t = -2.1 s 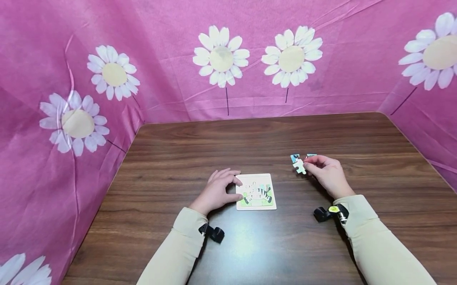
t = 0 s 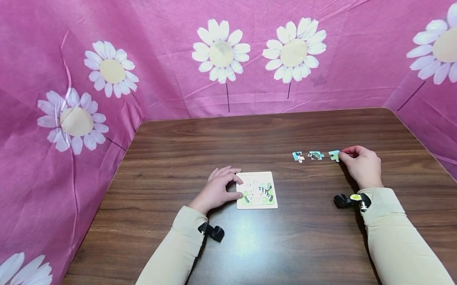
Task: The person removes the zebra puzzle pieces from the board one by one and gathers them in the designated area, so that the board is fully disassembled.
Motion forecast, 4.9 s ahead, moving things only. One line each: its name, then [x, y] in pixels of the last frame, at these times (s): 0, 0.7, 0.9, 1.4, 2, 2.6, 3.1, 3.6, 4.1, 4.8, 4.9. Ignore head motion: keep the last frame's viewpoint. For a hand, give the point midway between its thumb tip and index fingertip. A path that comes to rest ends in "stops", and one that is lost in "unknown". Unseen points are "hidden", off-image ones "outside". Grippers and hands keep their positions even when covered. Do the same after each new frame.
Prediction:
right hand: [350, 153] [345, 154] [349, 151] [343, 147] [282, 175] [266, 184] [254, 188] [254, 189] [256, 192] [254, 190] [253, 189]

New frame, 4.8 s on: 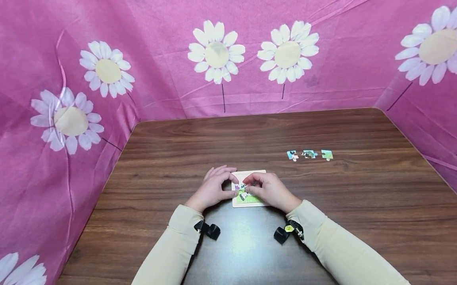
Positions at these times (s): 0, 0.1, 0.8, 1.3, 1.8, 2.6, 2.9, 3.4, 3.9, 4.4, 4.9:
pink and green puzzle piece: [240, 188] [240, 188] [240, 188] [240, 188] [240, 186] [241, 186] [241, 185] [249, 183] [257, 181] [272, 176] [282, 173]
right hand: [249, 189] [249, 188] [249, 188] [246, 190] [247, 188] [248, 187] [248, 185] [254, 179] [266, 177] [280, 173] [291, 169]

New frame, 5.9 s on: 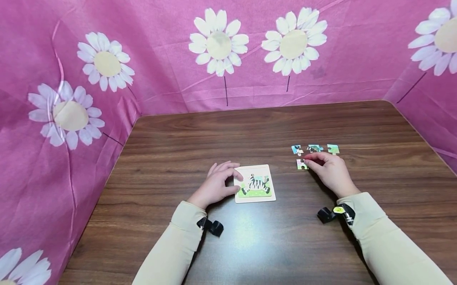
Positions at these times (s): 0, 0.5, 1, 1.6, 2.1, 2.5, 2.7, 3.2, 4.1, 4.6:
right hand: [311, 161] [313, 161] [314, 161] [312, 158] [289, 168] [269, 174] [263, 177] [259, 182] stops

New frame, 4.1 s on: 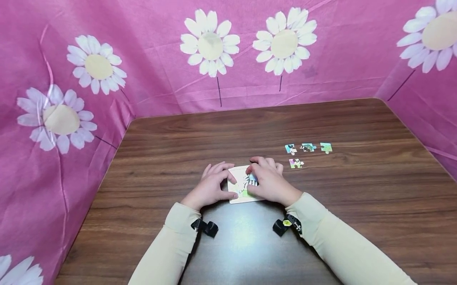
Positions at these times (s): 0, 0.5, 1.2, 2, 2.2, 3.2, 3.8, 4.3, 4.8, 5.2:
black and white striped puzzle piece: [251, 181] [249, 181] [249, 181] [247, 181] [251, 179] [277, 170] [300, 164] [310, 162] stops
right hand: [253, 182] [251, 182] [248, 180] [247, 177] [255, 174] [287, 166] [310, 158] [321, 156] [323, 159] [324, 154]

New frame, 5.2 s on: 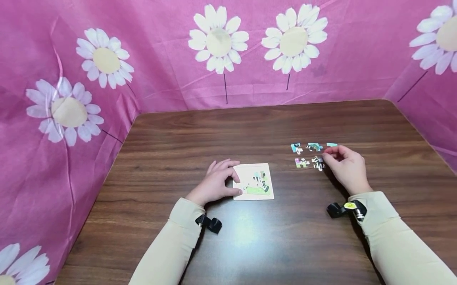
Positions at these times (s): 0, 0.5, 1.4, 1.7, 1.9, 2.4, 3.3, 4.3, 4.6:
zebra tail puzzle piece: [262, 179] [262, 179] [262, 177] [264, 171] [265, 167] [271, 169] [291, 171] [326, 164] [331, 162]
right hand: [331, 154] [292, 168] [270, 177] [272, 173] [274, 168] [279, 167] [302, 167] [337, 161] [343, 157]

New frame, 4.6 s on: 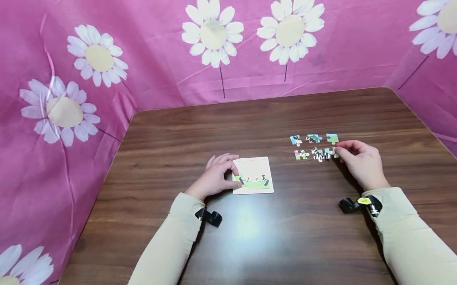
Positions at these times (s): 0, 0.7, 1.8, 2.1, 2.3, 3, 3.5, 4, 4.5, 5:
green puzzle piece with hoof: [241, 180] [241, 180] [241, 180] [241, 180] [241, 180] [241, 180] [242, 180] [242, 181] [243, 180] [260, 173]
right hand: [343, 148] [350, 146] [353, 147] [350, 144] [337, 146] [282, 167] [250, 181] [248, 182] [249, 183] [268, 175]

